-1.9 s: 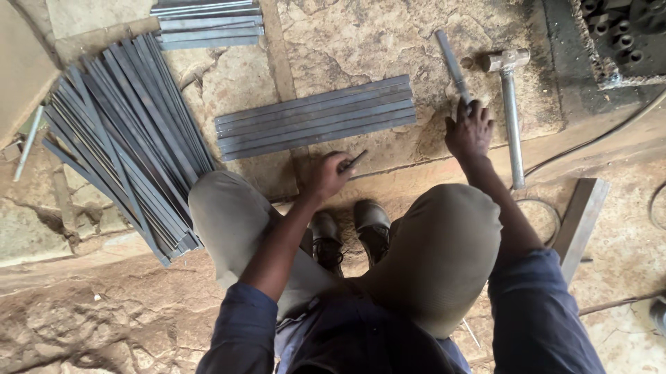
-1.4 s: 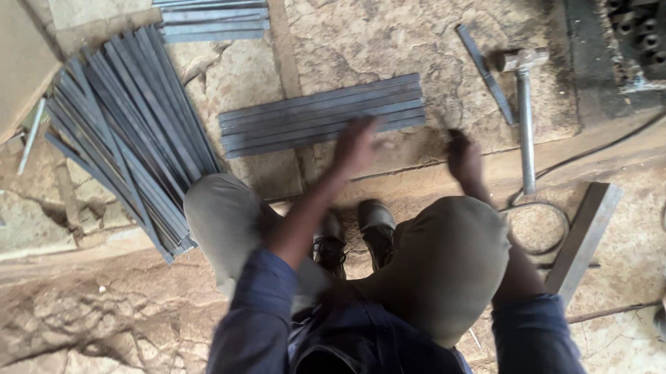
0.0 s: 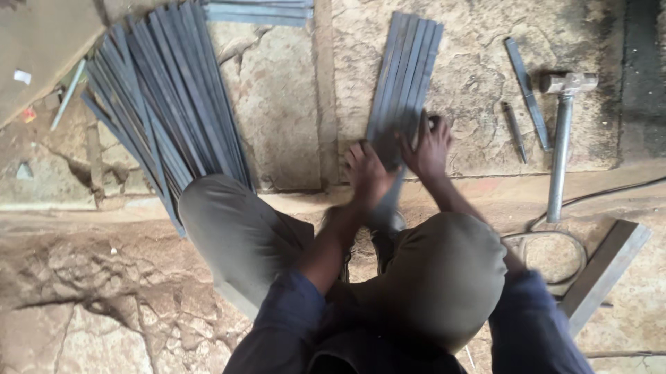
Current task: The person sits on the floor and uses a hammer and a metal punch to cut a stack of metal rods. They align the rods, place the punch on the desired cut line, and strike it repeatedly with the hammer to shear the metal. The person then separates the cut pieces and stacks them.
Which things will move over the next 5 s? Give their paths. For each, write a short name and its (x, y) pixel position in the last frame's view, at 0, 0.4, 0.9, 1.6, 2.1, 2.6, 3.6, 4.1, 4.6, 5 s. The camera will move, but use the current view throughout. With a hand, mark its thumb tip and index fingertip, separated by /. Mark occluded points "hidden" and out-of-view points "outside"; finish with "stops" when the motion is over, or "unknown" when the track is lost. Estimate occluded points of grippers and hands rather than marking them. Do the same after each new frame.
bunch of side-by-side flat metal strips: (395, 114) (414, 117) (418, 129) (424, 132) (404, 122) (409, 118) (395, 124) stops
short flat metal strip: (528, 93) (528, 93) (528, 93) (528, 93) (528, 93) (538, 76) (538, 90) (548, 84) (552, 121) (536, 150)
left hand: (400, 170)/(364, 142) (382, 111)/(423, 95) (375, 116)/(414, 81) (357, 156)/(362, 102) (345, 150)/(340, 102) (351, 147)/(342, 100) (347, 153)/(334, 109) (346, 151)/(332, 108) (346, 153)/(332, 109) (315, 122)/(280, 108)
right hand: (398, 138)/(426, 110) (395, 205)/(429, 167) (426, 200)/(438, 159) (436, 163)/(450, 115) (424, 146)/(433, 101) (528, 117)/(541, 98) (539, 124)/(571, 106) (548, 107)/(551, 109) (546, 155)/(548, 155) (521, 188)/(527, 171)

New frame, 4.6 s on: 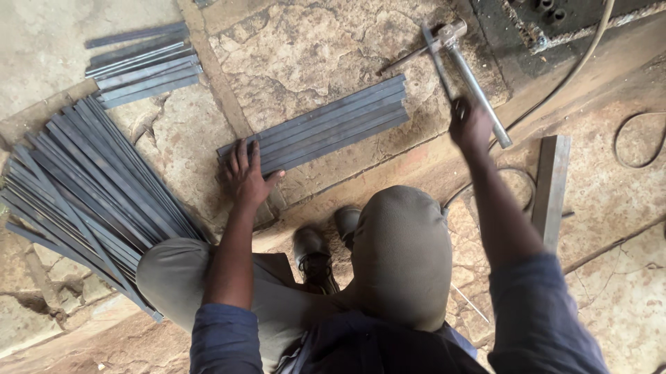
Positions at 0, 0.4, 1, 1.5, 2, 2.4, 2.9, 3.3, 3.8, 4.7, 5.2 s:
bunch of side-by-side flat metal strips: (314, 131) (317, 129) (316, 127) (321, 123) (324, 125) (329, 121) (337, 122) stops
metal-handled hammer: (470, 80) (470, 80) (470, 80) (470, 80) (470, 80) (470, 80) (470, 80) (470, 80) (470, 80) (489, 62) (485, 60)
pointed metal punch: (405, 59) (405, 59) (405, 59) (405, 59) (405, 59) (405, 59) (405, 59) (405, 59) (326, 45) (224, 170) (218, 135)
short flat metal strip: (442, 73) (437, 102) (413, 103) (417, 96) (419, 93) (424, 90) (448, 63) (450, 68) stops
left hand: (284, 174)/(253, 140) (245, 157)/(209, 158) (241, 153)/(214, 159) (240, 153)/(223, 153) (240, 150)/(214, 149) (279, 178)/(253, 132) (284, 173)/(256, 127) (287, 169)/(260, 126) (289, 162)/(258, 124) (257, 145)/(263, 136) (258, 123)/(247, 123)
right hand: (455, 103)/(457, 102) (447, 140)/(445, 123) (429, 136)/(422, 123) (429, 125)/(424, 115) (427, 124)/(424, 117) (431, 122)/(429, 110) (459, 90)/(454, 82) (453, 75)/(449, 63) (377, 50)/(362, 35) (485, 88)/(495, 80) (476, 75)/(472, 85)

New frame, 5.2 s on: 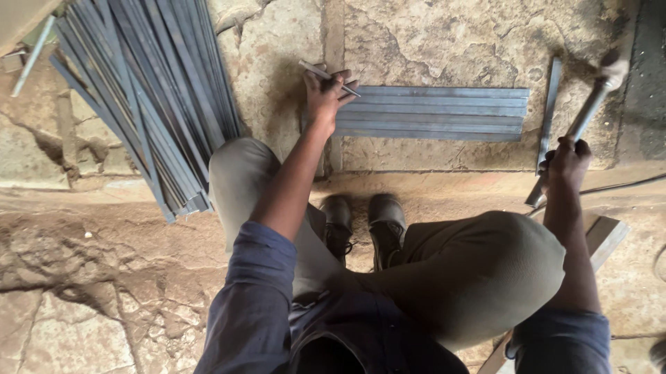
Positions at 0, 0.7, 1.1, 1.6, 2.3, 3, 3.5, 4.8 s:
metal-handled hammer: (580, 123) (583, 126) (584, 127) (580, 125) (624, 157) (407, 132) (374, 217) (368, 219)
pointed metal punch: (330, 79) (327, 73) (326, 75) (328, 75) (345, 84) (357, 98) (319, 88) (322, 90)
left hand: (338, 76)/(326, 71) (337, 73)/(323, 68) (336, 74)/(323, 68) (337, 75)/(326, 67) (357, 88)/(348, 66) (364, 97)/(360, 87) (329, 86)/(320, 79) (333, 87)/(325, 82)
right hand: (573, 135)/(560, 143) (585, 141)/(557, 143) (582, 139)/(555, 141) (584, 135)/(556, 142) (660, 154)/(612, 163) (393, 132)/(388, 141) (365, 195)/(367, 213) (370, 191)/(360, 209)

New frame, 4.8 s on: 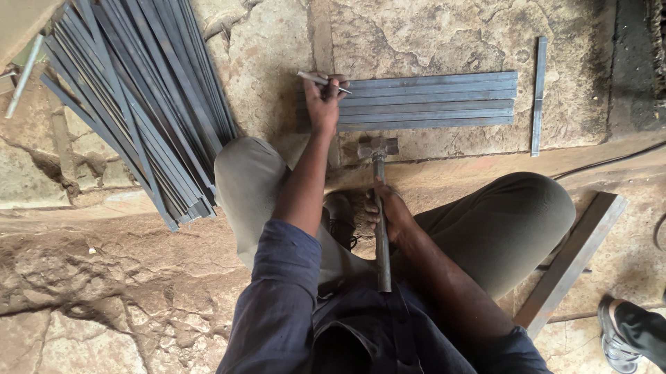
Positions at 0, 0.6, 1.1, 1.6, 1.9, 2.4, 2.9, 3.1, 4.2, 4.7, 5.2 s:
metal-handled hammer: (380, 206) (585, 147) (408, 185) (386, 195) (386, 196) (392, 194) (540, 147) (399, 143) (388, 185) (387, 190) (403, 185)
pointed metal punch: (325, 82) (361, 81) (325, 80) (322, 85) (322, 85) (329, 87) (358, 103) (352, 105) (319, 99) (319, 102) (338, 97)
left hand: (335, 80)/(327, 75) (364, 84)/(362, 70) (336, 75)/(330, 68) (331, 84)/(323, 82) (333, 82)/(324, 80) (338, 85)/(332, 79) (361, 106)/(362, 95) (357, 105)/(356, 101) (331, 97)/(321, 94) (331, 100)/(321, 98) (348, 101)/(344, 95)
right hand: (380, 178)/(371, 196) (525, 145)/(511, 126) (391, 177)/(396, 181) (370, 184)/(380, 193) (370, 183)/(380, 192) (375, 187)/(380, 194) (464, 174)/(437, 149) (386, 150)/(393, 160) (372, 178)/(377, 184) (371, 178)/(376, 185) (395, 178)/(393, 174)

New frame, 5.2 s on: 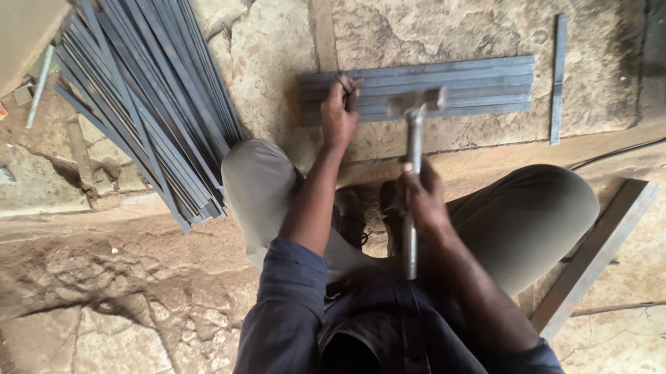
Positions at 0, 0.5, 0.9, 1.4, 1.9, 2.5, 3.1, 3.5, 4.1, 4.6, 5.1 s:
metal-handled hammer: (413, 175) (407, 126) (402, 194) (401, 176) (403, 175) (403, 176) (404, 175) (404, 177) (409, 162) (432, 133) (408, 184)
pointed metal punch: (347, 86) (360, 97) (322, 90) (326, 96) (321, 99) (321, 102) (331, 106) (332, 108) (345, 90) (365, 100) (320, 94)
left hand: (357, 90)/(353, 83) (366, 91)/(365, 82) (326, 85)/(329, 83) (338, 94)/(329, 91) (332, 95)/(323, 94) (331, 96)/(321, 95) (344, 102)/(334, 99) (344, 105)/(336, 103) (356, 89)/(353, 87) (366, 95)/(363, 89) (331, 91)/(324, 89)
right hand: (406, 168)/(403, 164) (407, 131)/(417, 109) (388, 184)/(388, 185) (384, 169)/(389, 179) (386, 172)/(389, 181) (383, 183)/(385, 188) (385, 181)/(388, 186) (385, 183)/(388, 187) (410, 167)/(398, 186) (408, 129)/(407, 134) (412, 167)/(401, 184)

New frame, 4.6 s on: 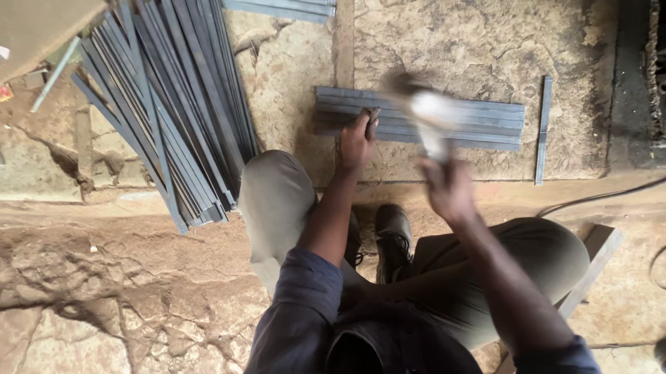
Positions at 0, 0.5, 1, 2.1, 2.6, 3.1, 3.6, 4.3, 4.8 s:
bunch of side-by-side flat metal strips: (418, 118) (418, 118) (418, 118) (418, 118) (418, 118) (418, 118) (418, 110) (432, 103) (449, 111)
metal-handled hammer: (439, 156) (407, 202) (408, 188) (403, 192) (561, 164) (445, 205) (598, 214) (598, 206) (594, 211)
pointed metal punch: (373, 122) (329, 112) (339, 117) (343, 114) (369, 126) (336, 107) (373, 97) (384, 95) (406, 106)
left hand: (374, 117)/(372, 111) (340, 111)/(334, 108) (350, 115)/(343, 111) (355, 115)/(350, 112) (372, 123)/(373, 114) (349, 103)/(344, 98) (378, 135)/(368, 87) (392, 129)/(382, 88) (409, 139)/(395, 97)
right hand: (418, 150)/(416, 155) (411, 187)/(401, 202) (413, 176)/(400, 191) (410, 180)/(397, 195) (503, 183)/(480, 160) (442, 193)/(434, 201) (619, 190)/(609, 199) (620, 181)/(610, 188) (621, 197)/(603, 207)

